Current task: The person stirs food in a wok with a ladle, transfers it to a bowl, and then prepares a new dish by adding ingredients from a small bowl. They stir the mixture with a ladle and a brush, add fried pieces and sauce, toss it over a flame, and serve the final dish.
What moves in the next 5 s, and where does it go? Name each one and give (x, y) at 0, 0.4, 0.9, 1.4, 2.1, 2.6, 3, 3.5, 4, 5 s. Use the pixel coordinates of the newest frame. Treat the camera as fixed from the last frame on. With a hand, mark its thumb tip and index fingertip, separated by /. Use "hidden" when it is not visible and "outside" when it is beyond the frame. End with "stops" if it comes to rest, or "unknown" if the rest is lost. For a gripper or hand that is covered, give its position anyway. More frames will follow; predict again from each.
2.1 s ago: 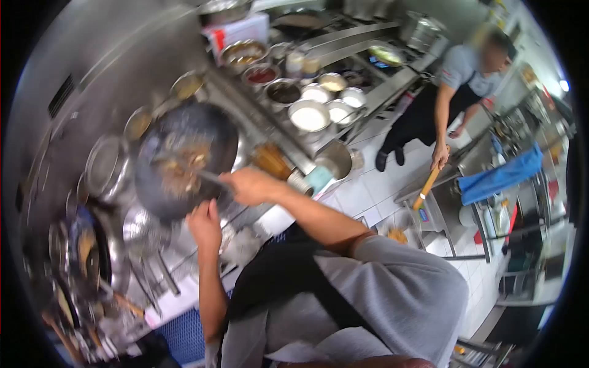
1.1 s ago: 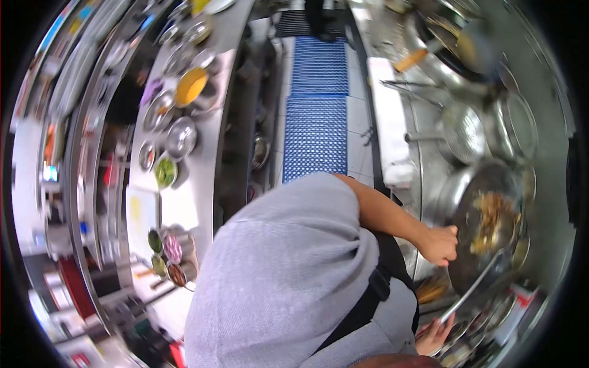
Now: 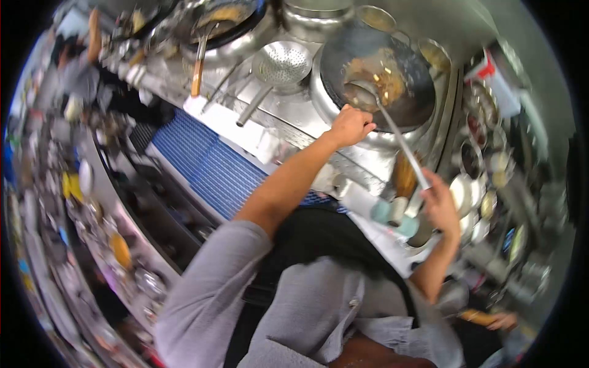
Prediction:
large black wok: (377, 79) (375, 89) (372, 85) (374, 77) (379, 79) (361, 84) (363, 83) (369, 77) (380, 78) (390, 84)
long steel ladle: (392, 127) (420, 142) (408, 111) (410, 118) (368, 116) (388, 126) (388, 117) (396, 117) (422, 154) (442, 238)
left hand: (374, 126)/(367, 127) (372, 156)/(364, 156) (360, 150)/(353, 148) (370, 129)/(365, 127) (371, 134)/(364, 133) (357, 156)/(349, 156) (353, 151)/(346, 150) (367, 127)/(360, 125) stops
right hand: (420, 196)/(422, 173) (445, 223)/(449, 190) (406, 187)/(420, 164) (395, 157)/(410, 144) (377, 189)/(388, 160) (394, 198)/(404, 170) (395, 190)/(407, 164) (370, 190)/(388, 178) (389, 215)/(391, 200) (402, 272)/(424, 264)

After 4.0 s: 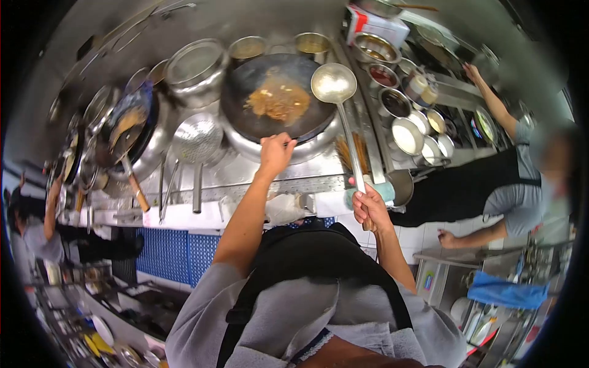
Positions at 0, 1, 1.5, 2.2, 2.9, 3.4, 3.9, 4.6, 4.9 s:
large black wok: (279, 99) (281, 100) (281, 100) (280, 100) (277, 98) (279, 99) (280, 104) (283, 111) (281, 101)
long steel ladle: (347, 131) (413, 174) (413, 176) (410, 176) (372, 137) (299, 124) (306, 130) (316, 118) (316, 130)
left hand: (295, 142)/(290, 144) (297, 142)/(291, 145) (296, 141)/(290, 144) (295, 142)/(290, 144) (293, 143)/(287, 145) (294, 142)/(289, 144) (306, 147)/(300, 150) (310, 169)/(306, 171) (302, 145)/(298, 147)
right hand: (358, 192)/(351, 181) (404, 223)/(415, 204) (409, 221)/(413, 205) (414, 211)/(412, 203) (397, 178)/(394, 171) (327, 157)/(320, 141) (356, 162)/(343, 140) (360, 156)/(348, 133) (371, 161)/(356, 139)

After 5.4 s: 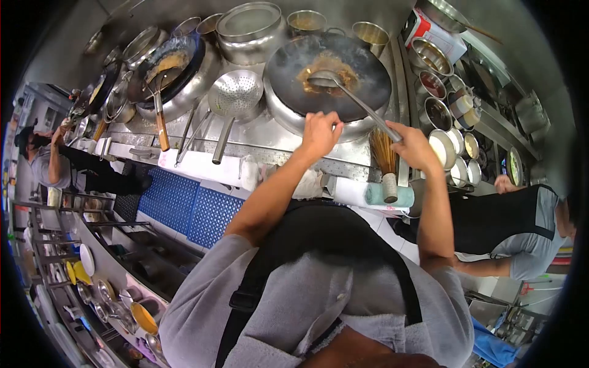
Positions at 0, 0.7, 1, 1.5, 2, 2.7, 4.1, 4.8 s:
large black wok: (329, 79) (329, 78) (329, 78) (329, 78) (329, 78) (329, 78) (329, 79) (327, 96)
long steel ladle: (361, 105) (378, 112) (444, 147) (443, 185) (443, 188) (454, 184) (359, 112) (371, 113)
small white cloth: (248, 172) (248, 172) (248, 172) (254, 168) (256, 155) (281, 158) (326, 121) (320, 161)
left hand: (342, 123)/(338, 125) (334, 121)/(333, 111) (259, 160)/(243, 145) (258, 171)/(249, 157) (252, 147)/(261, 145) (282, 161)/(290, 153) (327, 116)/(328, 116) (323, 147)/(325, 147)
right hand: (396, 145)/(390, 122) (391, 169)/(397, 149) (427, 210)/(439, 193) (425, 233)/(440, 220) (437, 225)/(439, 217) (434, 226)/(441, 217) (402, 156)/(393, 130) (409, 162)/(403, 137)

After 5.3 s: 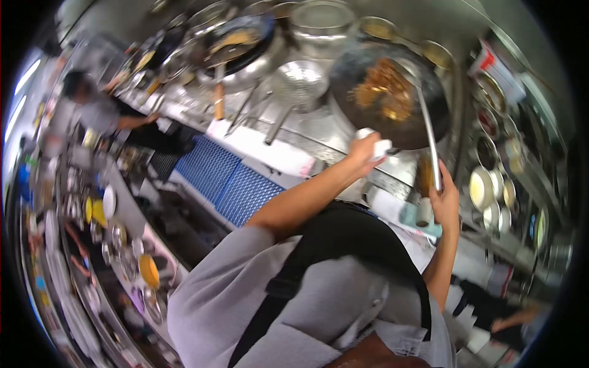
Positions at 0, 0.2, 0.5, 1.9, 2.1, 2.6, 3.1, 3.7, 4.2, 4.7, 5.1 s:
large black wok: (389, 96) (389, 88) (389, 90) (392, 88) (391, 89) (390, 94) (385, 110) (313, 184) (219, 296) (230, 307) (232, 302)
long steel ladle: (426, 118) (412, 135) (412, 122) (416, 131) (426, 132) (446, 117) (399, 142) (348, 188) (223, 300) (201, 350) (205, 344)
small white cloth: (375, 143) (375, 123) (378, 130) (379, 126) (378, 132) (372, 143) (360, 181) (319, 251) (271, 320) (273, 329) (274, 327)
left hand: (378, 137)/(379, 137) (380, 117)/(380, 116) (380, 123)/(380, 123) (383, 119)/(383, 119) (380, 126)/(381, 124) (374, 137)/(376, 136) (365, 176)/(365, 172) (324, 246)/(322, 237) (270, 318)/(268, 313) (270, 330)/(268, 321) (271, 328)/(269, 318)
right hand: (433, 187)/(439, 160) (426, 200)/(430, 176) (437, 176)/(439, 153) (409, 192)/(416, 177) (413, 195)/(418, 181) (438, 190)/(451, 169) (426, 193)/(416, 182) (405, 231)/(394, 210) (286, 313)/(274, 292) (227, 348)/(218, 340) (235, 340)/(220, 335)

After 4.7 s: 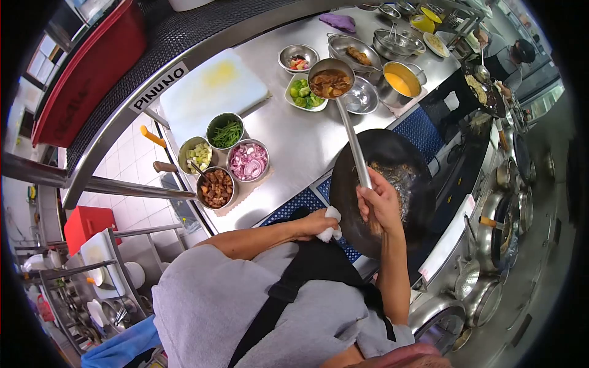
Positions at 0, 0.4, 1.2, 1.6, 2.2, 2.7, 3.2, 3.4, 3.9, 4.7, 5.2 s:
large black wok: (382, 193) (383, 195) (383, 200) (386, 199) (402, 195) (406, 202) (398, 206) (404, 203) (397, 205) (402, 208) (393, 209)
long steel ladle: (349, 129) (332, 122) (336, 117) (356, 124) (421, 227) (398, 242) (401, 257) (398, 259) (385, 238) (393, 249) (387, 260)
small white cloth: (330, 224) (329, 224) (330, 228) (331, 226) (346, 221) (363, 222) (345, 225) (355, 227) (349, 220) (354, 218) (346, 218)
left hand: (337, 226)/(340, 220) (337, 226)/(340, 220) (336, 230)/(340, 226) (337, 228)/(341, 221) (352, 224)/(356, 216) (370, 223)/(371, 217) (350, 227)/(352, 221) (360, 228)/(363, 219) (353, 221)/(356, 214) (359, 220)/(362, 212) (352, 220)/(354, 214)
right hand: (361, 188)/(361, 168) (341, 179)/(345, 157) (350, 172)/(356, 146) (359, 191)/(361, 171) (394, 279)/(410, 263) (374, 288)/(385, 275) (377, 299)/(389, 286) (373, 299)/(386, 286) (373, 292)/(373, 275) (375, 295)/(386, 279) (368, 306)/(375, 291)

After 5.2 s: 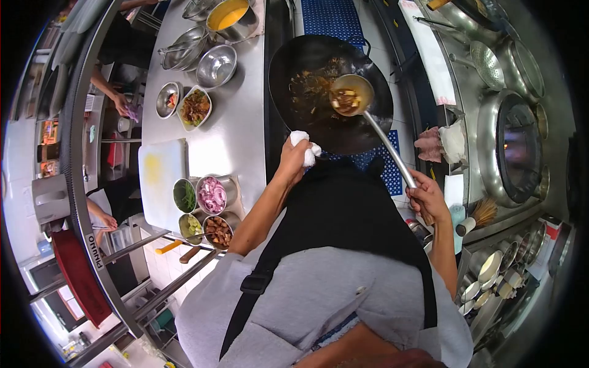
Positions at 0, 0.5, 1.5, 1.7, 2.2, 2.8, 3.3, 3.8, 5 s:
large black wok: (331, 95) (329, 97) (316, 98) (313, 98) (289, 98) (326, 59) (497, 82) (527, 149) (527, 139)
long steel ladle: (382, 136) (338, 126) (203, 114) (199, 114) (193, 115) (250, 69) (500, 132) (556, 143) (552, 124)
small white cloth: (306, 148) (312, 139) (302, 156) (301, 156) (285, 164) (296, 149) (453, 109) (506, 144) outside
left hand: (311, 144)/(309, 137) (314, 135)/(313, 131) (303, 154)/(304, 146) (301, 154)/(303, 146) (285, 161)/(287, 155) (300, 147)/(300, 136) (460, 113)/(460, 103) (511, 146)/(509, 148) outside
right hand: (410, 193)/(405, 171) (387, 181)/(377, 157) (254, 134)/(239, 114) (257, 128)/(235, 111) (261, 127)/(235, 113) (299, 127)/(286, 88) (464, 188)/(461, 195) (541, 158)/(541, 157) (545, 135)/(547, 138)

